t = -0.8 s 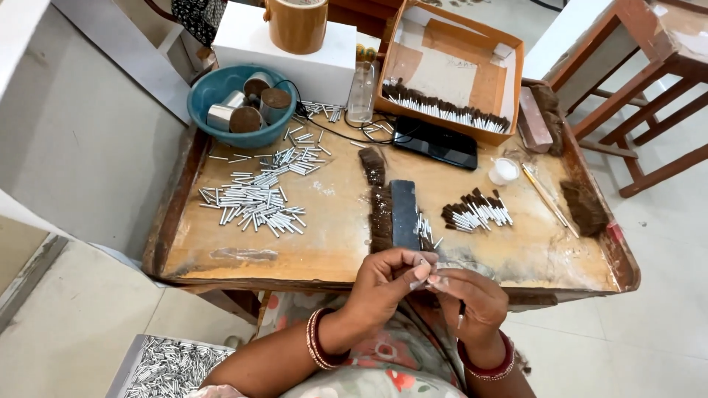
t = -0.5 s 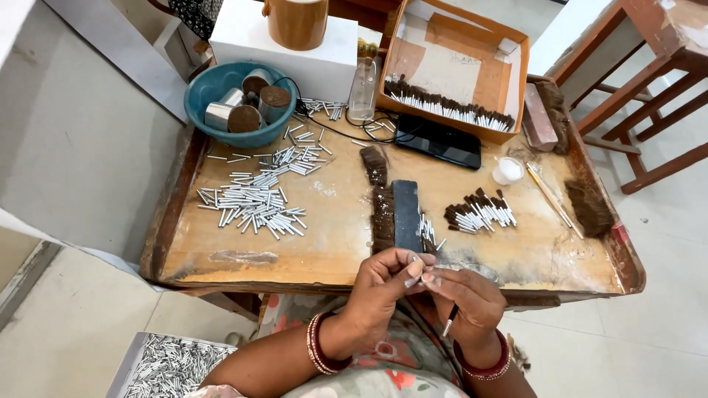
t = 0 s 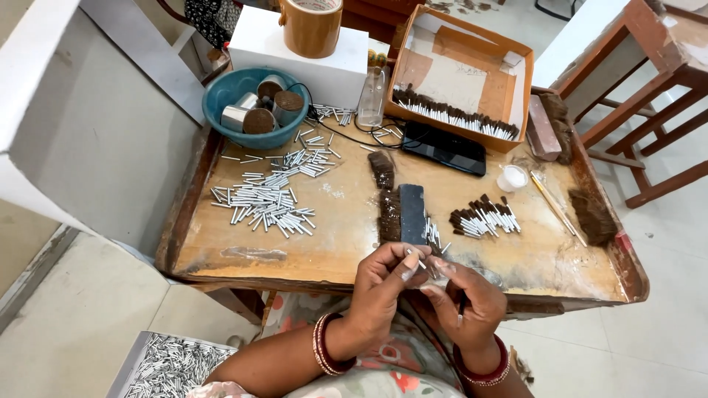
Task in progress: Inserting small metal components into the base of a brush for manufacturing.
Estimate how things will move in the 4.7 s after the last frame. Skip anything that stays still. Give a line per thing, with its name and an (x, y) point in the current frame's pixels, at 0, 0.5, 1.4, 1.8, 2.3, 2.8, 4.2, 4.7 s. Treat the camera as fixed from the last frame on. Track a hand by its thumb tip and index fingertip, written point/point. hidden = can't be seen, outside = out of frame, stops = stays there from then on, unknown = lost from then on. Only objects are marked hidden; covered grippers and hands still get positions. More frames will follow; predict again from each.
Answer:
small silver ferrule with dark bristles: (421, 263) (431, 272) (428, 278) (430, 278) (428, 277) (427, 279) (411, 270) (408, 272)
thin black tool with metal tip: (461, 303) (468, 313) (463, 325) (459, 321) (465, 310) (454, 321) hidden hidden
left hand: (413, 257)/(423, 255) (421, 269)/(430, 264) (427, 275)/(430, 283) (423, 273)/(432, 272) (418, 271)/(424, 271) (420, 272)/(422, 273) (386, 260)/(390, 255) (391, 263)/(391, 263)
right hand: (429, 280)/(440, 269) (434, 279)/(446, 267) (436, 284)/(441, 285) (438, 279)/(444, 282) (436, 280)/(441, 281) (431, 281)/(437, 285) (432, 285)/(440, 277) (427, 286)/(431, 282)

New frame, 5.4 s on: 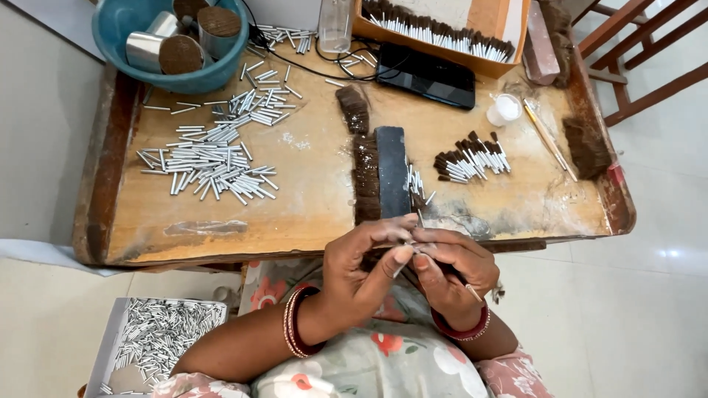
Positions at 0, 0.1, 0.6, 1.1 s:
left hand: (406, 251)/(406, 242) (394, 245)/(401, 237) (388, 237)/(392, 240) (416, 255)/(424, 259)
right hand: (418, 256)/(421, 246) (417, 255)/(421, 246) (417, 265)/(424, 257) (428, 269)/(428, 257)

